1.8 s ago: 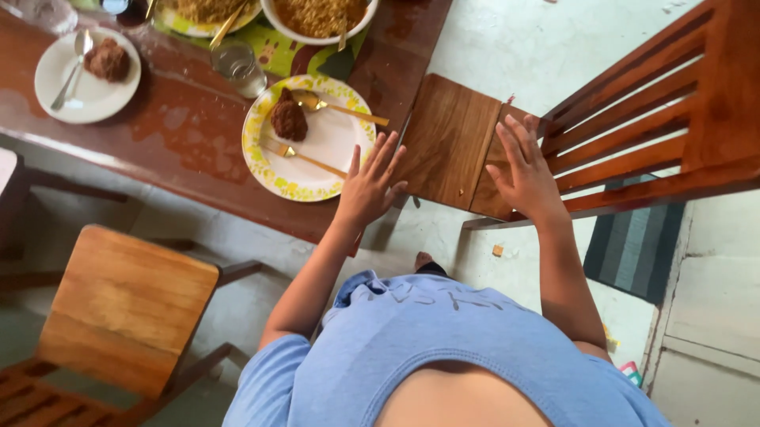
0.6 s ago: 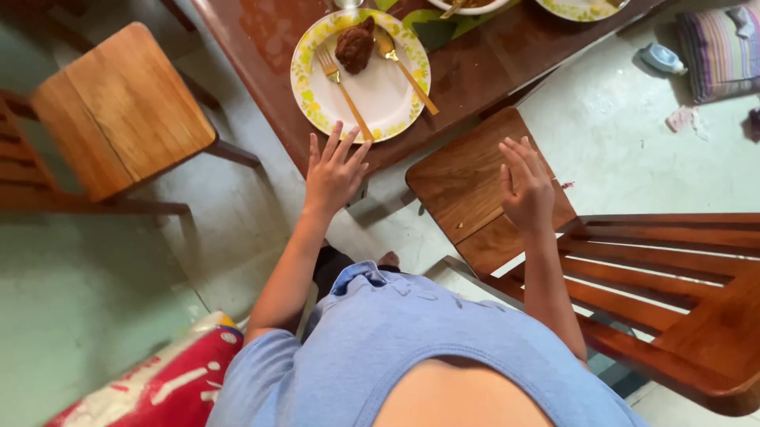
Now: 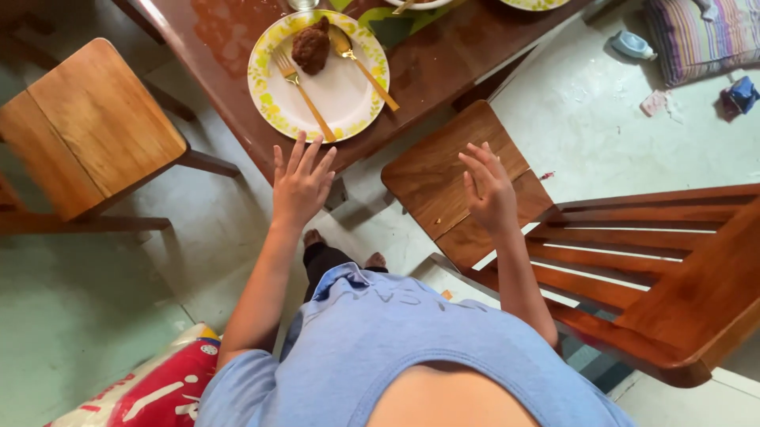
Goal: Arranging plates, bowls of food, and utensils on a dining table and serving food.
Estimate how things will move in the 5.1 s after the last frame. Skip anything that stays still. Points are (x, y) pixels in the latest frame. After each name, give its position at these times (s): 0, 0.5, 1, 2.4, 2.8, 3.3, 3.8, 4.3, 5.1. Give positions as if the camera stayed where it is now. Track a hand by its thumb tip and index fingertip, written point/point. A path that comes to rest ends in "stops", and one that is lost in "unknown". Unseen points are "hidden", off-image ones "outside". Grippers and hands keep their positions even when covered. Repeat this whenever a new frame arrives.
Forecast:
left hand: (334, 172)/(336, 149) (344, 153)/(345, 134) (309, 122)/(312, 96) (327, 101)/(334, 58) (293, 105)/(296, 97) (304, 147)/(315, 148) (312, 144)/(329, 160) (372, 101)/(382, 120) (370, 66)/(383, 72)
right hand: (465, 173)/(458, 156) (488, 171)/(497, 138) (444, 163)/(445, 128) (454, 192)/(459, 165) (453, 170)/(449, 154) (390, 90)/(397, 76) (384, 89)/(389, 88) (517, 27)/(517, 25) outside

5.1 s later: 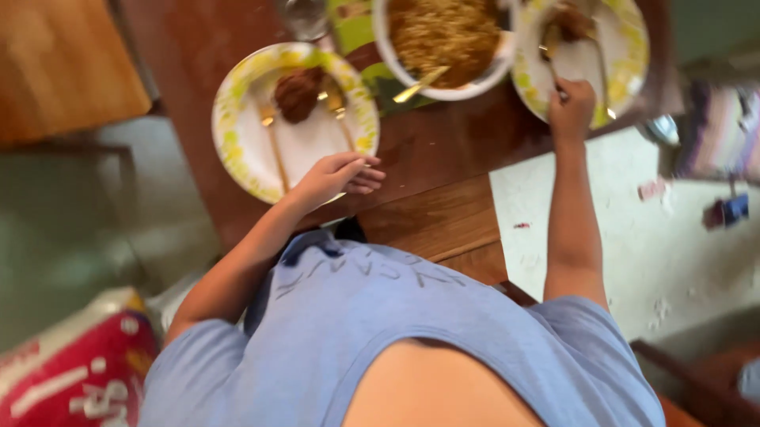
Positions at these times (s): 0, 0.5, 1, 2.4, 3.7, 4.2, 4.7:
gold fork: (275, 145) (275, 145) (271, 151) (202, 179) (347, 154) stops
gold spoon: (342, 122) (342, 122) (341, 146) (280, 156) (255, 186) (245, 193) (238, 198)
gold spoon: (552, 69) (525, 116) stops
gold fork: (601, 65) (594, 61) (569, 104) stops
left hand: (364, 160)/(379, 164) (319, 172)/(328, 170) (285, 161)/(268, 167) (222, 178)/(222, 181) (255, 177)/(265, 172) (261, 172)/(269, 168) (249, 172)/(260, 168)
right hand: (554, 91)/(555, 73) (603, 77)/(611, 60) (342, 149)/(353, 150) (273, 157)/(289, 154) (352, 152)/(354, 151) (347, 160)/(359, 158) (346, 148)/(359, 145)

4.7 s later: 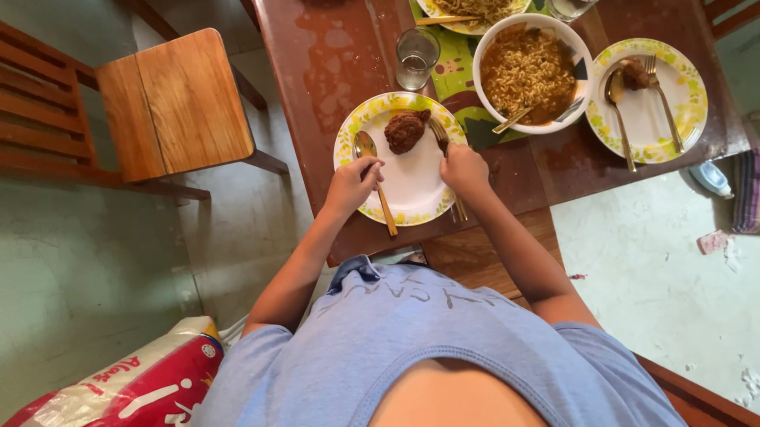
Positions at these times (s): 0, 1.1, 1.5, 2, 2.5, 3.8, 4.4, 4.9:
gold fork: (449, 166) (450, 165) (429, 170) stops
gold serving spoon: (514, 119) (514, 119) (514, 119) (514, 119) (532, 114) (558, 90) (533, 122) (533, 122)
left hand: (378, 168)/(385, 166) (368, 165)/(375, 144) (358, 156)/(367, 143) (363, 156)/(373, 144) (364, 156)/(378, 147) (352, 166)/(361, 153) (162, 103)/(165, 87) (125, 56)/(126, 37)
right hand: (443, 160)/(452, 158) (454, 152)/(460, 147) (490, 161)/(493, 159) (500, 156)/(499, 139) (530, 116)/(527, 115) (581, 85)/(575, 86) (556, 145)/(560, 157) unknown

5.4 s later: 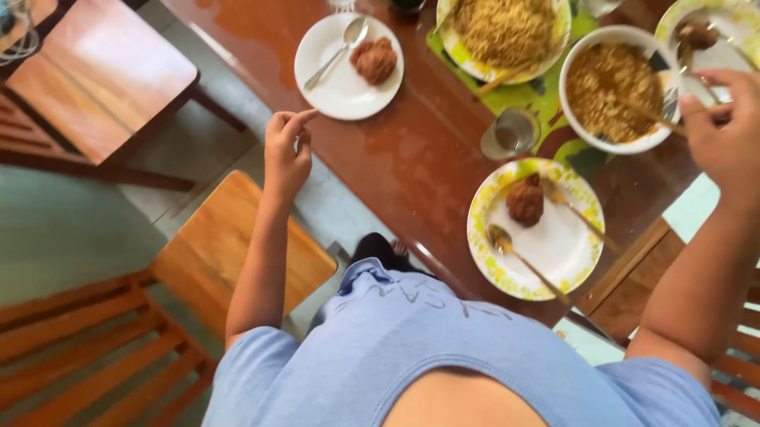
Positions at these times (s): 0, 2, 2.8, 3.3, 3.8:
left hand: (302, 132)/(315, 110) outside outside outside outside
right hand: (689, 93)/(698, 72) outside outside outside outside

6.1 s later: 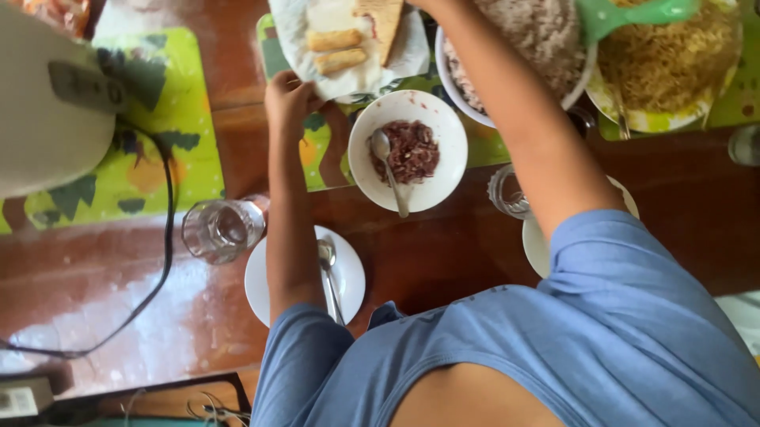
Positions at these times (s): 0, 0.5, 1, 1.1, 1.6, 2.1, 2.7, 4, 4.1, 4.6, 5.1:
plate of spring rolls and sandwich: (350, 38) (353, 38) (356, 42) (358, 43) (330, 56) (274, 81) (254, 98) (233, 122) stops
white bowl of red meat with spoon: (408, 151) (408, 151) (408, 151) (408, 151) (408, 151) (396, 140) (378, 86) (354, 89) stops
left hand: (312, 86)/(308, 75) (311, 84)/(309, 74) (310, 89)/(308, 77) (312, 91)/(310, 79) (290, 108)/(291, 94) (262, 136)/(255, 125) (264, 148)/(253, 144) (325, 187)/(304, 176) (341, 193)/(319, 180) (447, 217)/(429, 201) (470, 252)/(470, 239)

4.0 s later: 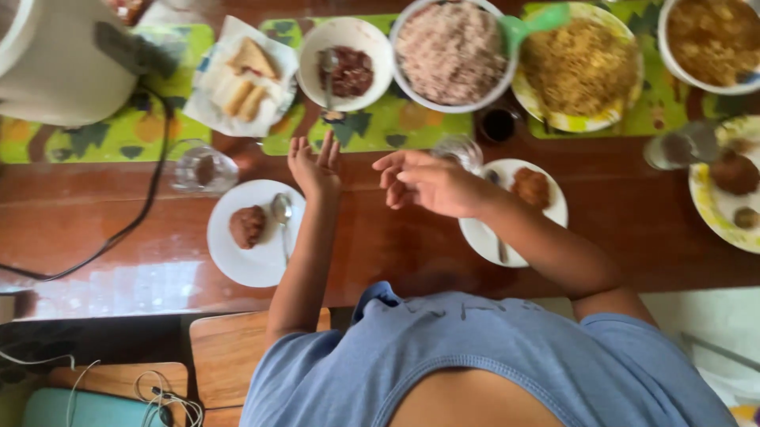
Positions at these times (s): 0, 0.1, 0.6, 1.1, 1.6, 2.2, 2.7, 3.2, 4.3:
left hand: (309, 148)/(295, 142) (322, 154)/(306, 145) (405, 171)/(390, 154) (431, 223)/(431, 209) (458, 225)/(453, 219) (463, 225)/(455, 221) (475, 228)/(457, 236) (618, 225)/(644, 223) outside
right hand: (401, 176)/(379, 165) (447, 179)/(423, 167) (675, 200)/(662, 181) (603, 228)/(590, 230) (556, 223)/(552, 219) (556, 223)/(552, 219) (614, 234)/(609, 230) (728, 266)/(723, 259) outside

